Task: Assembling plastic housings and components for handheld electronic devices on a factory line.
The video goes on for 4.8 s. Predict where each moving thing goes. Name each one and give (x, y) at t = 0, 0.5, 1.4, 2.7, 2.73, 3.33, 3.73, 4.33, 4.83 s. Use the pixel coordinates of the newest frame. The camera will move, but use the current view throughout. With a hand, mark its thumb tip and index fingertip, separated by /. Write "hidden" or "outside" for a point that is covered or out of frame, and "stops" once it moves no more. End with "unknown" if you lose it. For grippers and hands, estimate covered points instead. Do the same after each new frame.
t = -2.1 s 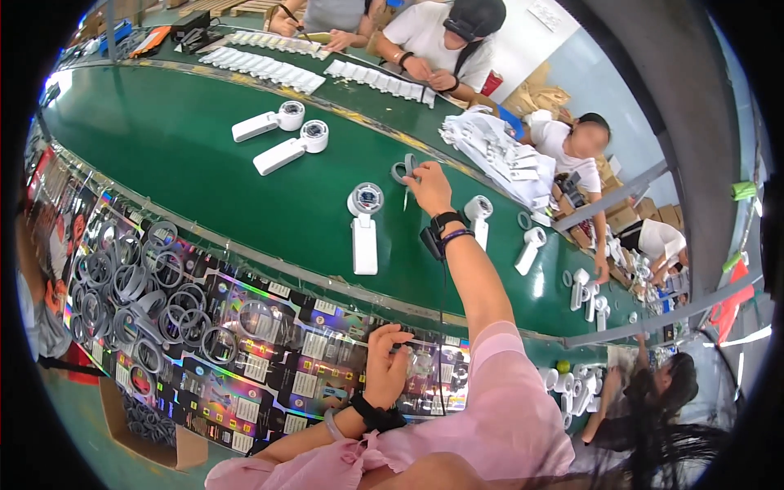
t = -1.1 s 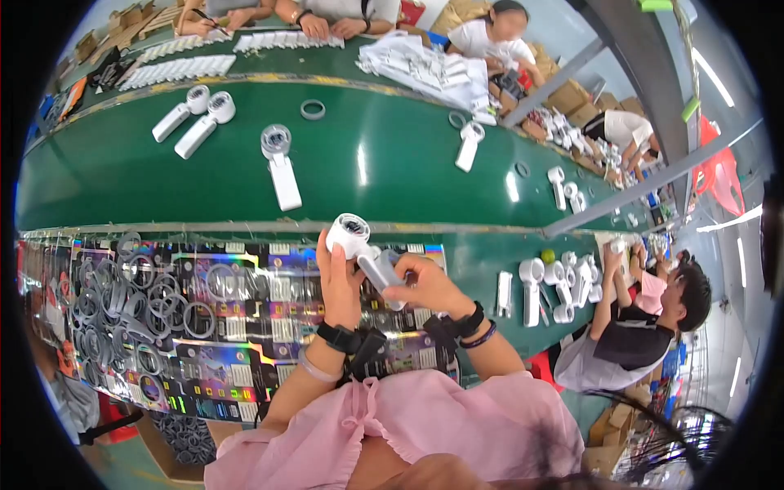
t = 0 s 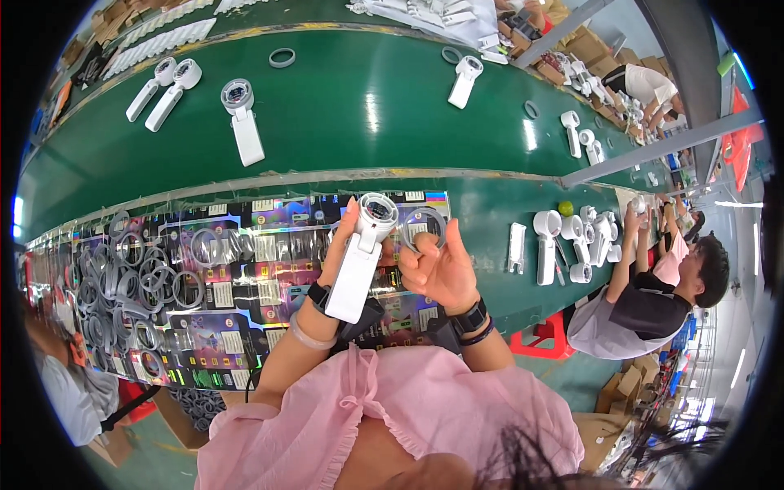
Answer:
white handheld fan: (363, 254) (366, 254) (372, 257) (375, 259) (376, 259) (378, 273) stops
gray plastic ring: (423, 229) (420, 235) (438, 236) (438, 250) (431, 248) (409, 273) (403, 266) (400, 258) (402, 252)
left hand: (346, 204)/(388, 227) (355, 203)/(399, 227) (358, 208)/(393, 221) (365, 210)/(390, 217) (367, 211)/(390, 217) (358, 227)/(402, 221) (362, 229)/(403, 225) (361, 235)/(406, 221) (362, 241)/(405, 221)
right hand: (458, 221)/(437, 255) (458, 221)/(428, 259) (447, 241)/(446, 218) (449, 230)/(432, 215) (440, 229)/(424, 214) (411, 282)/(396, 270) (410, 274)/(396, 254) (406, 265)/(399, 245) (406, 238)/(403, 222)

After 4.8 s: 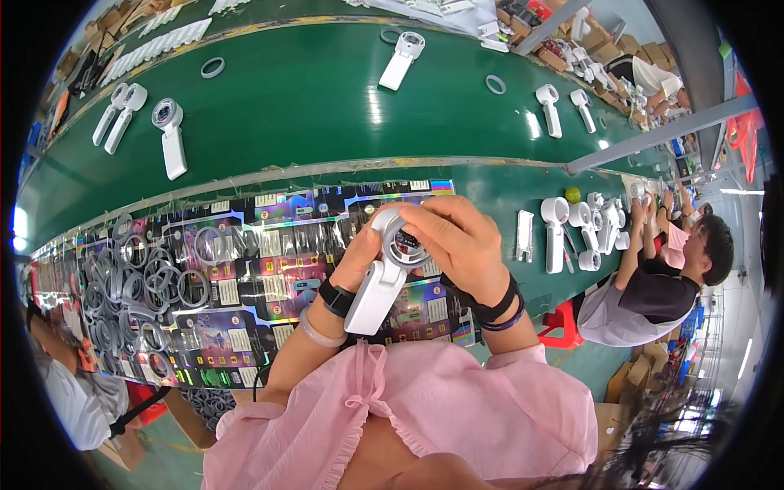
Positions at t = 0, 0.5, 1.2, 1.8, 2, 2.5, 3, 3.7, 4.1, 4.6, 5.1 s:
white handheld fan: (386, 267) (384, 268) (388, 268) (399, 268) (403, 268) (410, 268) (419, 251) (400, 243) (385, 230) (399, 258) (401, 271)
gray plastic ring: (408, 241) (409, 235) (412, 229) (420, 234) (425, 235) (428, 247) (433, 249) (394, 204) (370, 189) (408, 223) (407, 234)
left hand: (367, 231)/(411, 211) (373, 223)/(411, 206) (380, 217)/(414, 200) (423, 248)/(416, 211) (430, 255)/(413, 211) (432, 263)/(413, 212) (431, 271)/(422, 208) (384, 205)/(388, 195) (361, 193)/(360, 181) (430, 246)/(399, 204) (385, 202)/(417, 211)
right hand: (413, 228)/(409, 210) (415, 218)/(408, 201) (420, 210)/(416, 195) (427, 198)/(399, 197) (431, 193)/(394, 203) (432, 206)/(396, 204) (459, 198)/(417, 209) (442, 185)/(406, 203) (403, 242)/(392, 260) (402, 207)/(384, 183) (388, 193)/(379, 191)

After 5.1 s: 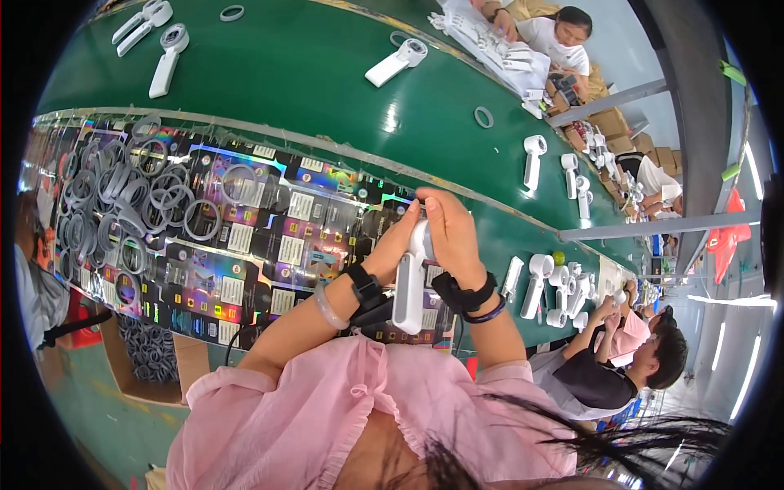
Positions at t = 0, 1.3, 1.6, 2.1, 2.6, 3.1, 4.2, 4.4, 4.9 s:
white handheld fan: (413, 272) (415, 279) (414, 278) (419, 276) (411, 277) (421, 273) (366, 253) (397, 228) (412, 232)
gray plastic ring: (429, 241) hidden hidden hidden hidden (432, 240) (386, 213) (408, 200) (429, 226)
left hand: (418, 208)/(440, 226) (412, 219)/(429, 225) (408, 221)/(426, 222) (408, 220)/(424, 221) (404, 222)/(419, 221) (414, 223)/(426, 221) (381, 190)/(403, 194) (386, 187)/(384, 170) (389, 215)/(412, 182)
right hand: (432, 201)/(419, 197) (412, 209)/(391, 218) (404, 210)/(388, 210) (410, 203)/(389, 208) (388, 240)/(372, 228) (443, 184)/(395, 202) (389, 259)/(396, 189) (390, 235)/(417, 177) (402, 253)/(431, 205)

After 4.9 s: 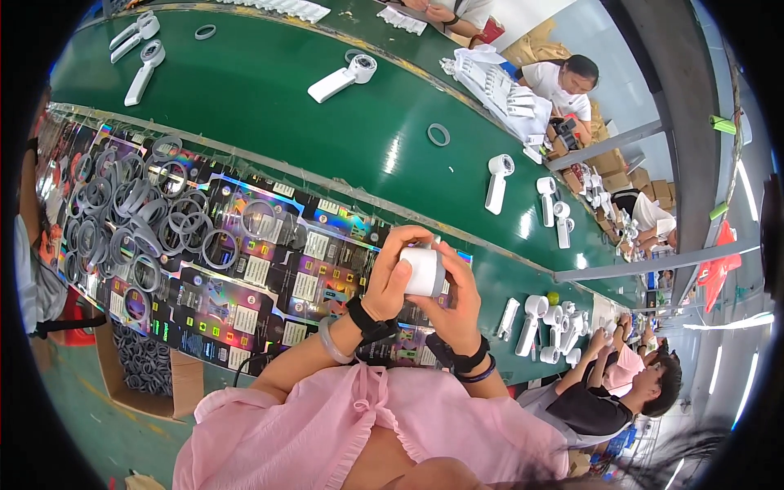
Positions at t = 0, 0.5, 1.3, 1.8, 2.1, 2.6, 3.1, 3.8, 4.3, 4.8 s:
white handheld fan: (423, 279) (421, 295) (408, 282) (445, 306) (474, 337) (514, 352) (504, 355) (444, 329) (436, 230) (398, 161)
gray plastic ring: (439, 274) (431, 299) (411, 280) (456, 313) (488, 350) (529, 370) (518, 371) (436, 330) (432, 201) (406, 137)
left hand: (405, 264)/(424, 233) (410, 254)/(431, 254) (411, 263)/(427, 265) (427, 267)/(442, 300) (445, 304)/(457, 327) (464, 315)/(470, 306) (434, 294)/(450, 305) (390, 239)/(409, 265) unknown
right hand: (411, 296)/(441, 255) (426, 251)/(404, 239) (415, 250)/(399, 269) (485, 264)/(443, 249) (451, 357)/(458, 273) (427, 340)/(465, 304) (431, 349)/(461, 306) (417, 354)/(426, 323) (440, 224)/(422, 217) (406, 159)/(395, 159)

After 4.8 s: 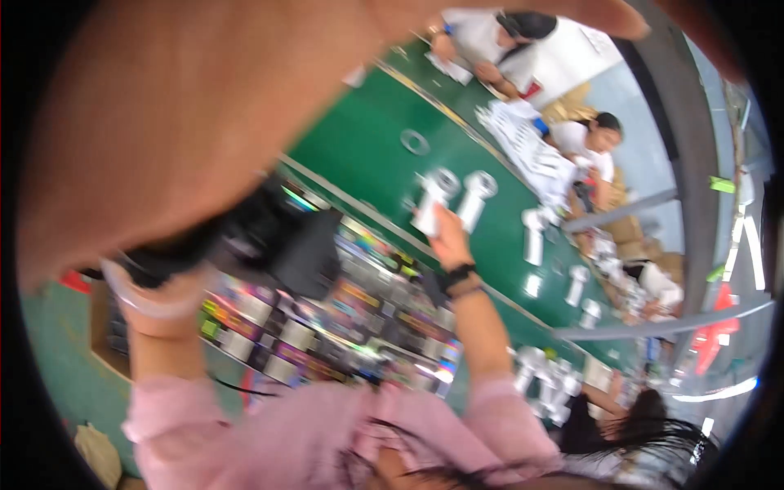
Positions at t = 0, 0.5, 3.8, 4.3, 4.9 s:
white handheld fan: (434, 201) (425, 176) stops
gray plastic ring: (445, 181) (427, 152) stops
gray plastic ring: (414, 142) (414, 142) (414, 142) (414, 142) (344, 107)
left hand: (299, 22)/(383, 12) (521, 187)/(531, 165) unknown
right hand: (438, 203)/(427, 202) (465, 222)/(472, 207) outside (542, 425)/(544, 412) (417, 333)/(413, 325)

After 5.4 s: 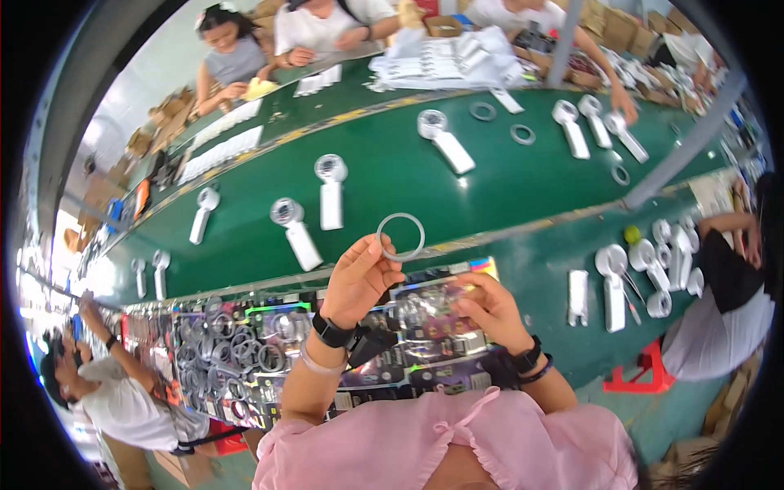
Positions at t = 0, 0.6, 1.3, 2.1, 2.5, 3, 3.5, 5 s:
gray plastic ring: (401, 236) (482, 304) (548, 262) (567, 293) (581, 303) (557, 296) (567, 356) (461, 381)
white handheld fan: (331, 190) (331, 190) (305, 194) (449, 294) (473, 322) (473, 342) (465, 369) (456, 380)
left hand: (370, 243)/(385, 242) (462, 289)/(463, 298) (313, 200)/(295, 196) (425, 295)/(419, 255) (446, 323)/(443, 279) (466, 331)/(450, 287) (461, 348)/(438, 291) (455, 379)/(439, 300)
right hand: (463, 304)/(461, 281) (471, 317)/(476, 273) (556, 252)/(515, 249) (565, 264)/(534, 294) (574, 270)/(551, 324) (583, 281)/(541, 250) (597, 336)/(565, 303) (456, 371)/(468, 354)

